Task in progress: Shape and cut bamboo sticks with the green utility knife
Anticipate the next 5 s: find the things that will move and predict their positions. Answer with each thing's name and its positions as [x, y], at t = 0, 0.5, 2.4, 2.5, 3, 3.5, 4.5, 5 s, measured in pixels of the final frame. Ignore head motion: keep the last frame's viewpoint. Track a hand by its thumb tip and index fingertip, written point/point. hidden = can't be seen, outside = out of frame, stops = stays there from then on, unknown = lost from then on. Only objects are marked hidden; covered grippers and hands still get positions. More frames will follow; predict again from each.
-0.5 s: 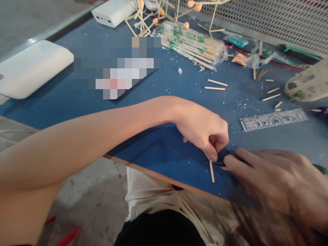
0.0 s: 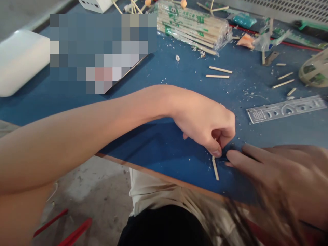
green utility knife: hidden hidden [224, 153] [224, 154] [230, 157] [229, 155] stops
short bamboo stick: [214, 164] [213, 159] [213, 158] [213, 153] [214, 154] [213, 156] [213, 153] [213, 153]
left hand: [217, 156]/[215, 157] [218, 148]/[221, 147] [214, 147]/[216, 152] [214, 148]/[216, 153] [214, 149]/[219, 153] [217, 155]/[221, 154] [219, 151]/[218, 151] [217, 150]/[217, 153]

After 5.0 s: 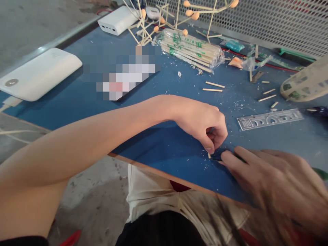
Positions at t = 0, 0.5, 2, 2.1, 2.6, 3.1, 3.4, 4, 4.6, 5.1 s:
right hand: [243, 163]/[231, 167] [246, 162]/[233, 164] [242, 161]/[234, 166] [243, 161]/[235, 166] [240, 165]/[234, 168] [249, 159]/[232, 163] [234, 158]/[234, 161] [230, 155]/[235, 159] stops

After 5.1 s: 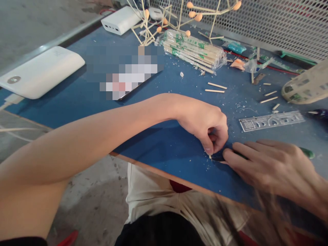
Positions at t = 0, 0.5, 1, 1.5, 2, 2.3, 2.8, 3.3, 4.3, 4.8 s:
green utility knife: [222, 156] [221, 156] [224, 158] [223, 156] [222, 155] [222, 154] [226, 148] [227, 150] [274, 135] [305, 125]
short bamboo stick: [210, 156] [210, 156] [210, 156] [210, 156] [208, 156] [208, 156] [208, 156] [208, 156] [208, 155] [235, 143]
left hand: [211, 153]/[214, 158] [211, 152]/[215, 158] [211, 152]/[212, 156] [210, 152]/[213, 156] [210, 152]/[212, 156] [211, 152]/[212, 156] [209, 151]/[212, 156] [211, 151]/[212, 156] [208, 153]/[212, 157] [238, 143]/[238, 144]
right hand: [234, 156]/[236, 163] [249, 160]/[232, 164] [236, 156]/[239, 163] [236, 154]/[236, 160] [234, 157]/[238, 165] [234, 158]/[236, 165] [241, 159]/[228, 163] [237, 156]/[233, 162] unknown

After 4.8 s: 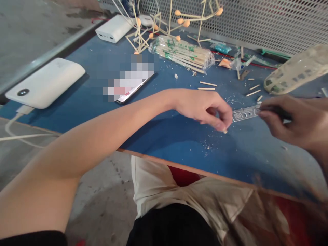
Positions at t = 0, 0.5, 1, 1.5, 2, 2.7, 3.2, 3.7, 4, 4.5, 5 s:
green utility knife: [278, 111] [278, 98] [252, 107] [249, 117] [253, 115] [268, 102] [267, 105] [256, 112] stops
short bamboo stick: [225, 131] [227, 122] [230, 113] [221, 123] [220, 117] [215, 117] [223, 61] [227, 96] [227, 104] stops
clear plastic stencil ruler: [254, 112] [254, 112] [254, 112] [254, 112] [254, 112] [254, 112] [260, 113] [254, 114] [254, 115] [257, 115] [261, 115]
left hand: [227, 130]/[228, 131] [241, 98]/[247, 100] [234, 117]/[228, 111] [226, 126]/[221, 123] [227, 122]/[223, 116] [220, 121]/[217, 124] [226, 63]/[224, 64] [227, 96]/[226, 96] [225, 103]/[223, 105] [225, 108]/[221, 106] [227, 108]/[220, 108]
right hand: [258, 114]/[258, 107] [258, 98]/[260, 94] [242, 111]/[243, 102] [236, 124]/[236, 116] [242, 122]/[236, 113] [253, 110]/[252, 98] [252, 115]/[254, 107] [243, 118]/[245, 116] [242, 119]/[247, 116] [243, 119]/[246, 117] [241, 114]/[241, 111]

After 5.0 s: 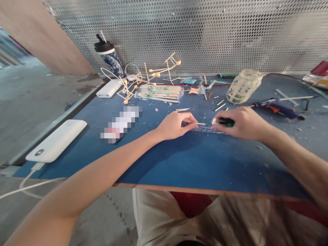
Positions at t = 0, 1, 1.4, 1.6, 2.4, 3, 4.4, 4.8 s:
green utility knife: [224, 122] [213, 124] [215, 122] [216, 122] [217, 121] [217, 120] [216, 122] [228, 107]
clear plastic stencil ruler: [213, 130] [208, 131] [209, 130] [209, 130] [208, 130] [209, 130] [209, 129] [229, 128]
right hand: [214, 128]/[215, 124] [208, 126]/[204, 124] [209, 123]/[206, 124] [210, 124]/[208, 123] [207, 127]/[207, 122] [207, 126]/[206, 122] [208, 127]/[205, 122] [219, 115]/[220, 108]

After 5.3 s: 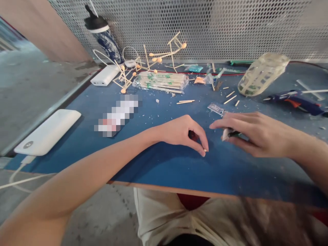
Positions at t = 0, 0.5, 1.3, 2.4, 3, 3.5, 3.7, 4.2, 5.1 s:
green utility knife: [232, 133] [213, 145] [210, 151] [210, 154] [210, 151] [209, 150] [209, 150] [215, 147] [209, 147]
left hand: [208, 155]/[209, 153] [205, 159]/[208, 159] [203, 159]/[206, 158] [201, 157]/[202, 157] [202, 159]/[203, 156] [201, 157]/[201, 156] [201, 156]/[200, 156] [200, 156]/[206, 158] [199, 153]/[199, 155]
right hand: [227, 138]/[212, 128] [210, 159]/[213, 143] [206, 159]/[213, 146] [206, 158]/[213, 149] [204, 164]/[210, 144] [203, 161]/[209, 143] [203, 158]/[210, 144] [206, 162]/[214, 143] [203, 157]/[211, 143]

